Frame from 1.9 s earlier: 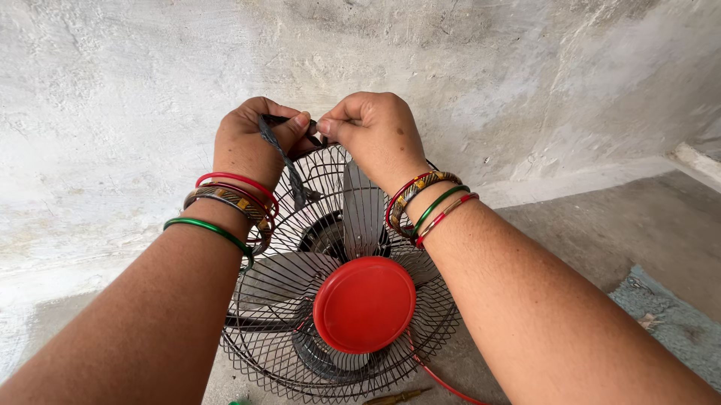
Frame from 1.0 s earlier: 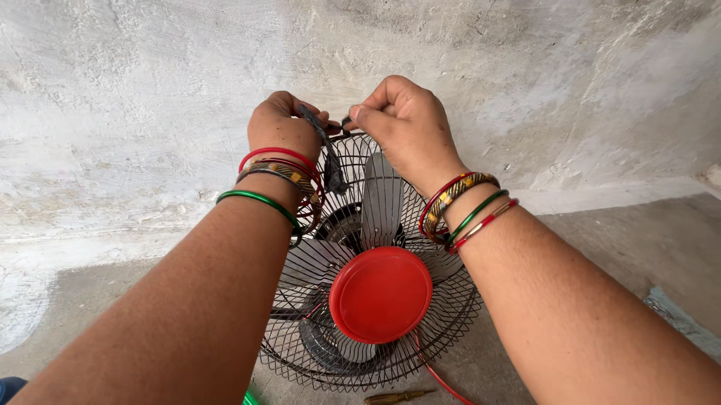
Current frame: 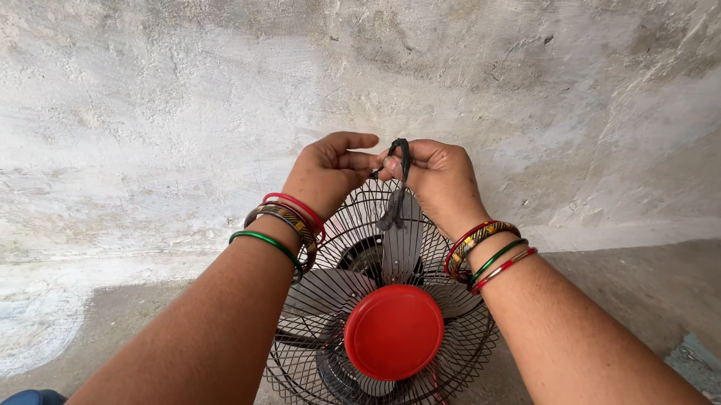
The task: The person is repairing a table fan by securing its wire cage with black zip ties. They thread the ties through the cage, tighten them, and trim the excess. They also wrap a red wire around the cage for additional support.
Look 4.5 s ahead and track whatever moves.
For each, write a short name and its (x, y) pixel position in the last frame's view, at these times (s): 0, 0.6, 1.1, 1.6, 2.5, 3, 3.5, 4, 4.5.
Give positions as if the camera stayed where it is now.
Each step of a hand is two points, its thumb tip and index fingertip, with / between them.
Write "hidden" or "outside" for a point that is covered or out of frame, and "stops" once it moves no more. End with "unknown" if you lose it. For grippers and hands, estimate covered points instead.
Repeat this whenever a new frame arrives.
black plastic tie strip: (402, 166) (419, 181) (401, 197) (394, 175) (376, 170) (377, 168) (364, 170) (371, 170) (373, 167)
left hand: (367, 174)/(378, 148) (381, 173)/(386, 167) (375, 170)/(367, 171) (368, 160)/(361, 166) (370, 174)/(366, 166) (374, 170)/(363, 166) (363, 169)/(353, 154) (362, 170)/(350, 162) (367, 172)/(351, 169)
right hand: (387, 161)/(381, 161) (408, 151)/(404, 154) (383, 167)/(387, 149) (383, 176)/(385, 175) (377, 161)/(376, 157) (377, 168)/(375, 166) (372, 180)/(365, 167) (374, 172)/(375, 172) (377, 176)/(379, 173)

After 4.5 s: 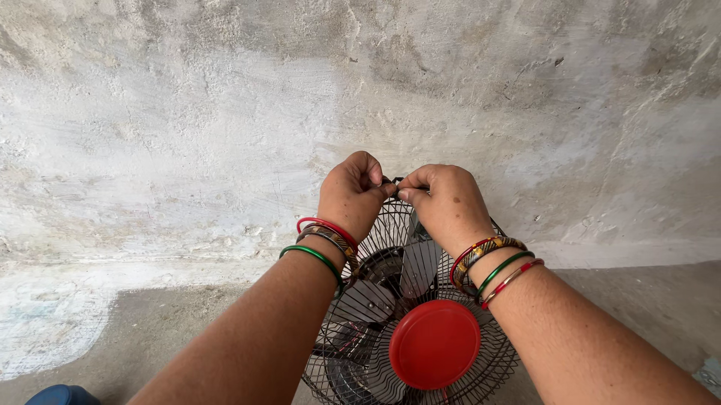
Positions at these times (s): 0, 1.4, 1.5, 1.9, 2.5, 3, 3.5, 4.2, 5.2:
black plastic tie strip: (397, 183) (395, 184) (396, 181) (400, 187) (400, 191) (405, 181) (415, 182) (416, 176) (419, 193)
left hand: (391, 188)/(376, 184) (390, 190)/(368, 184) (392, 191)/(368, 185) (388, 192)/(368, 185) (385, 185)/(362, 183) (383, 183)/(380, 175) (393, 174)/(386, 184) (427, 192)/(389, 176) (399, 304)/(398, 174)
right hand: (401, 192)/(403, 190) (401, 186)/(402, 190) (405, 186)/(400, 188) (406, 187)/(402, 192) (413, 194)/(414, 203) (439, 180)/(435, 188) (484, 320)/(521, 343) (468, 363)/(485, 335) (463, 339)/(462, 359)

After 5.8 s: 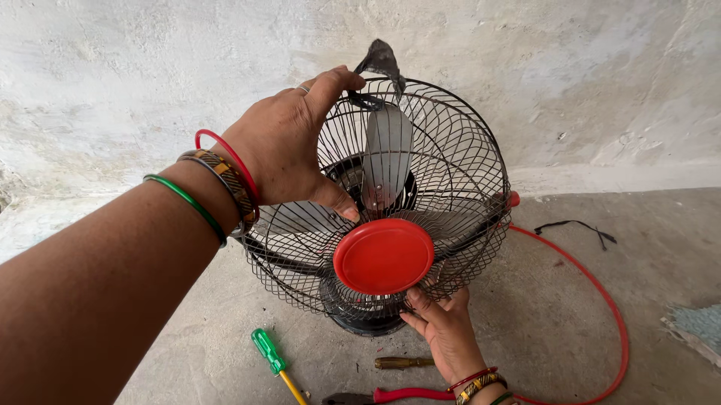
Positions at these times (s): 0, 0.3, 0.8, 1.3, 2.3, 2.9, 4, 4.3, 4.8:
black plastic tie strip: (376, 77) (377, 76) (369, 67) (357, 67) (361, 72) (375, 79) (372, 82) (356, 92) (383, 76)
table fan with black wire cage and red cap: (376, 211) (371, 211) (367, 211) (359, 213) (358, 226) (361, 228) (366, 230) (358, 225) (358, 226)
left hand: (353, 223)/(355, 84) (361, 214)/(353, 92) (359, 200)/(343, 73) (346, 184)/(332, 71) (366, 190)/(325, 15) (392, 169)/(343, 81) (392, 191)/(349, 48) (387, 191)/(338, 22) (376, 105)/(363, 85)
right hand: (414, 285)/(444, 271) (413, 295)/(434, 271) (414, 281)/(448, 271) (406, 291)/(451, 287) (411, 296)/(437, 279) (413, 289)/(435, 276) (436, 151)/(450, 115) (367, 80)/(396, 85) (401, 73)/(404, 81)

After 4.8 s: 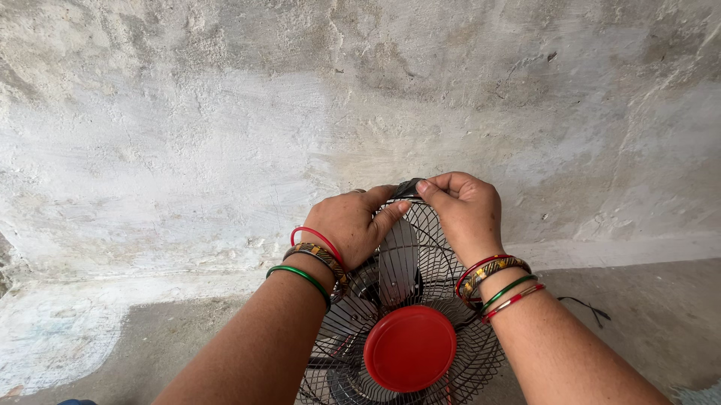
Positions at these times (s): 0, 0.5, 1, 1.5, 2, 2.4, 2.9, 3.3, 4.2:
black plastic tie strip: (408, 188) (408, 188) (385, 195) (380, 194) (384, 195) (383, 198) stops
left hand: (408, 215)/(392, 193) (383, 203)/(385, 193) (370, 215)/(381, 175) (371, 183)/(375, 186) (360, 180)/(362, 196) (349, 184)/(363, 188) (365, 190)/(364, 187) (349, 184)/(328, 169) (341, 188)/(323, 162)
right hand: (421, 185)/(422, 189) (405, 196)/(392, 164) (406, 187)/(402, 186) (410, 184)/(406, 183) (417, 192)/(417, 194) (421, 194)/(419, 194) (422, 191)/(419, 193) (417, 192)/(418, 196) (413, 191)/(419, 193)

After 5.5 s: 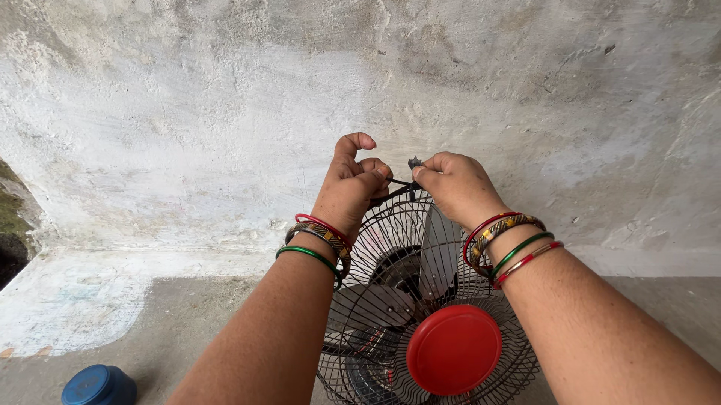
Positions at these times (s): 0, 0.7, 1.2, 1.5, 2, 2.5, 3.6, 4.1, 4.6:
black plastic tie strip: (408, 182) (409, 179) (420, 178) (425, 175) (422, 178) (430, 177) (419, 174) stops
table fan with black wire cage and red cap: (428, 308) (428, 308) (426, 308) (426, 304) (415, 297) (419, 295) (419, 288) (412, 283) (413, 288)
left hand: (384, 175)/(373, 145) (394, 175)/(387, 154) (426, 190)/(412, 169) (434, 195)/(417, 183) (447, 191)/(413, 184) (475, 250)/(410, 197) (452, 233)/(396, 192) (429, 240)/(390, 167) (444, 228)/(392, 173)
right hand: (415, 172)/(420, 180) (418, 172)/(425, 178) (467, 251)/(523, 213) (491, 337)/(555, 363) (479, 343)/(465, 354) (495, 338)/(491, 362) (498, 342)/(493, 356) (503, 365)/(459, 369) (479, 361)/(465, 378)

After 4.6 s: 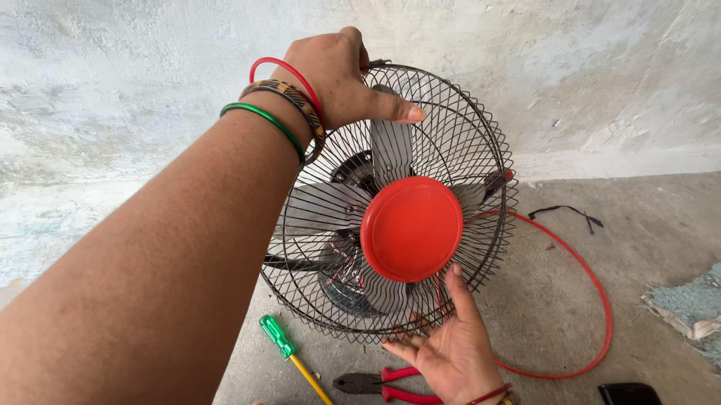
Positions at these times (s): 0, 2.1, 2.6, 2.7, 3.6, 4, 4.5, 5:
black plastic tie strip: (377, 63) hidden hidden hidden (394, 61) hidden hidden hidden
table fan with black wire cage and red cap: (385, 205) hidden hidden (396, 180) (383, 183) (396, 167) (407, 149) (401, 158)
thin black tie strip: (568, 208) (568, 208) (568, 208) (568, 208) (568, 208) (568, 208) (568, 208) (583, 183)
right hand: (457, 273)/(445, 294) (491, 357)/(497, 332) (438, 326)/(441, 313) (432, 333)/(431, 318) (482, 212)/(489, 192) (478, 202)/(506, 186) (553, 214)/(551, 197) (542, 225)/(539, 225)

